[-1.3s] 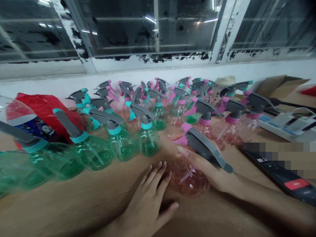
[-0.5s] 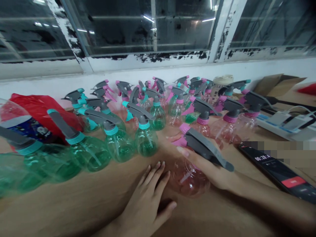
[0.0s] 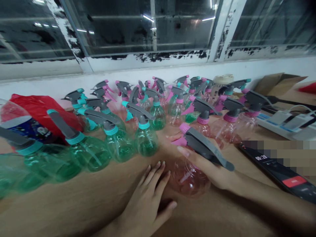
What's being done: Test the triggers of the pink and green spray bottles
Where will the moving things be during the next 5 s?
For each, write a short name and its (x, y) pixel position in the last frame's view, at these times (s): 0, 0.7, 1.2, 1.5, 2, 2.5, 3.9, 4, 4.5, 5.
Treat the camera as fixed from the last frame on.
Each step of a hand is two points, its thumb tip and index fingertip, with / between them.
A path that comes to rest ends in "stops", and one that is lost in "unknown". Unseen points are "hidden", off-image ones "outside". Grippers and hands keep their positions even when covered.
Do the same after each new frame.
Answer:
pink spray bottle: (193, 168) (192, 168) (193, 169) (193, 169) (193, 169) (193, 169) (194, 172) (193, 171) (191, 166) (175, 140)
right hand: (180, 150)/(174, 142) (179, 151)/(174, 144) (178, 148)/(179, 152) (178, 152)/(173, 140) (179, 151)/(170, 140) (180, 150)/(171, 138) (176, 161)/(180, 151) (180, 163)/(186, 158) (192, 182)/(196, 158) (172, 150)/(180, 133)

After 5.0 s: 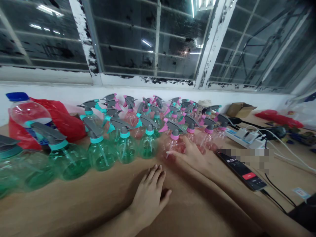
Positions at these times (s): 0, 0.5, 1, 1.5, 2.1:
pink spray bottle: (173, 144) (169, 140) (167, 136) stops
pink spray bottle: (190, 135) (190, 135) (187, 137) (191, 135) (194, 159)
left hand: (168, 190)/(165, 174) (169, 191)/(165, 174) (170, 184)/(171, 169) (191, 142)/(190, 131) (191, 167)/(189, 149)
right hand: (171, 151)/(176, 139) (165, 144)/(173, 134) (179, 141)/(180, 134) (194, 141)/(194, 131) (205, 173)/(199, 157)

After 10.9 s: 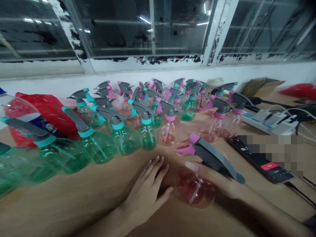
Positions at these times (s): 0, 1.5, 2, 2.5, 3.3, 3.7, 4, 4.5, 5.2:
pink spray bottle: (198, 178) (198, 178) (198, 178) (198, 178) (205, 149) (195, 128) (189, 123) stops
pink spray bottle: (216, 123) (216, 123) (216, 123) (216, 123) (216, 123) (216, 123) (216, 123) (215, 122) (215, 154)
right hand: (187, 166)/(180, 154) (187, 164)/(177, 146) (188, 165)/(178, 145) (186, 165)/(181, 155) (205, 158)/(207, 136) (190, 133)/(199, 120) (186, 126)/(192, 115) (227, 123)/(228, 123) (212, 162)/(222, 143)

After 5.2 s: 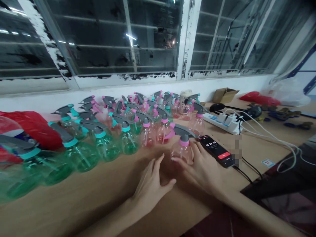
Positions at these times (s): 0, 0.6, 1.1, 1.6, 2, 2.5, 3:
pink spray bottle: (182, 152) (162, 184) (155, 179) (153, 174) stops
left hand: (169, 180)/(165, 157) (160, 203)/(164, 172) (146, 207)/(144, 169) (146, 201)/(143, 173) stops
right hand: (176, 157)/(185, 143) (148, 187)/(147, 157) (141, 167)/(139, 160) (141, 161)/(137, 155) stops

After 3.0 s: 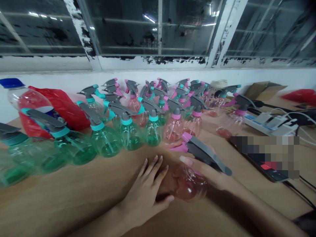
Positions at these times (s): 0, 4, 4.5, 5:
right hand: (181, 160)/(174, 149) (182, 169)/(174, 154) unknown

